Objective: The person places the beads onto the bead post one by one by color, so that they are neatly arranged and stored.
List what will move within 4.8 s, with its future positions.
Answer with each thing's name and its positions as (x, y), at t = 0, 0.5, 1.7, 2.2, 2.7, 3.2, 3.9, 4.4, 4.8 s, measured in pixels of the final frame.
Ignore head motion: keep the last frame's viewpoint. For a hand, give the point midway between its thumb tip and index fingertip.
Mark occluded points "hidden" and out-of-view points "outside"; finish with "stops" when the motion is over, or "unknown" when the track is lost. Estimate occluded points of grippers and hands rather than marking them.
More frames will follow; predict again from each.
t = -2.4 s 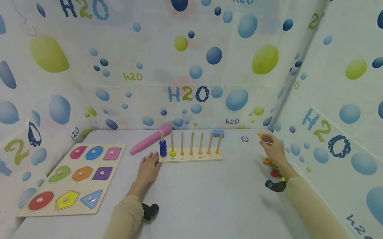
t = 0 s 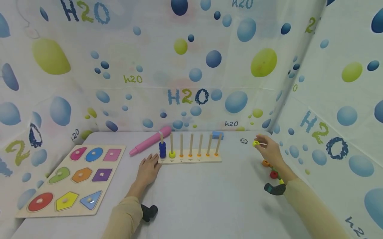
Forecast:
yellow bead: (256, 143) (221, 130) (172, 133) (172, 152) stops
right hand: (251, 140) (216, 128) (166, 130) (173, 129) (198, 121) (228, 125) (260, 145) (265, 157) (264, 158)

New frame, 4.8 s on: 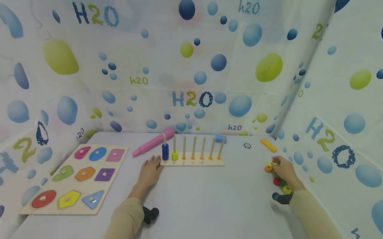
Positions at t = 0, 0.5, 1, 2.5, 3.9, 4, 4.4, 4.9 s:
yellow bead: (274, 164) (272, 160) (261, 146) (180, 133) (175, 150) stops
right hand: (268, 163) (267, 159) (256, 143) (175, 131) (192, 126) (199, 125) (227, 124) (251, 137)

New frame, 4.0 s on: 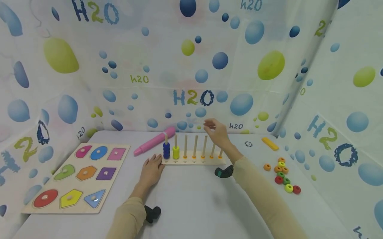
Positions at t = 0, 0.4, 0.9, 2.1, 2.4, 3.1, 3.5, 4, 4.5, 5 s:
yellow bead: (282, 163) (282, 163) hidden (282, 164) (281, 164) (270, 150) (251, 140) (219, 130) (191, 131) (176, 134)
right hand: (200, 124) (228, 123) (252, 136) (279, 162) (279, 163) (267, 148) (247, 136) (216, 127) (187, 128) (172, 131)

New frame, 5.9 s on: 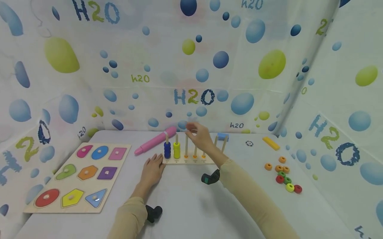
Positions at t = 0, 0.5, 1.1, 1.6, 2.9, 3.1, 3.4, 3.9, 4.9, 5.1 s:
yellow bead: (290, 187) (290, 187) (290, 187) hidden (291, 185) (292, 185) (287, 175) (258, 149) (204, 132) (195, 131)
right hand: (182, 129) (207, 131) (236, 147) (263, 167) (288, 186) (288, 184) (283, 174) (254, 149) (201, 131) (191, 130)

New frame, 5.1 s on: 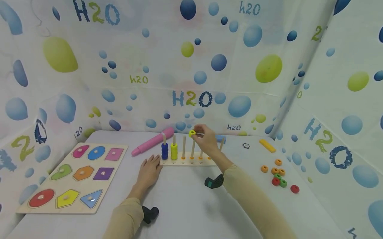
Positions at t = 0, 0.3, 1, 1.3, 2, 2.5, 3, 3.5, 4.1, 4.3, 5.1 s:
yellow bead: (192, 133) (181, 133) (175, 142) stops
orange bead: (264, 169) (264, 169) (264, 169) (264, 169) (264, 169) (264, 169) (264, 169) (264, 167) (259, 155) (251, 147) (207, 131)
right hand: (189, 131) (178, 131) (170, 132) (178, 130) (222, 128) (246, 145) (261, 156) (259, 164) (253, 151) (247, 144) (203, 128)

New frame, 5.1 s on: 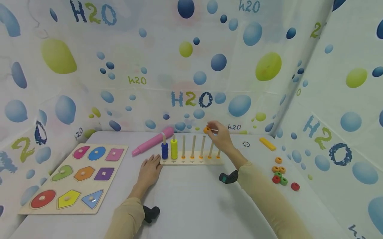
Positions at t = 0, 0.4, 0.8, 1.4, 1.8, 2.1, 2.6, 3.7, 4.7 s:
orange bead: (206, 130) (190, 133) (184, 134) (184, 155) stops
orange bead: (279, 160) (279, 160) (279, 160) (279, 160) (279, 160) (279, 160) (279, 160) (281, 159) (261, 145)
right hand: (203, 127) (186, 131) (180, 132) (184, 130) (203, 125) (218, 125) (251, 134) (275, 158) (256, 143)

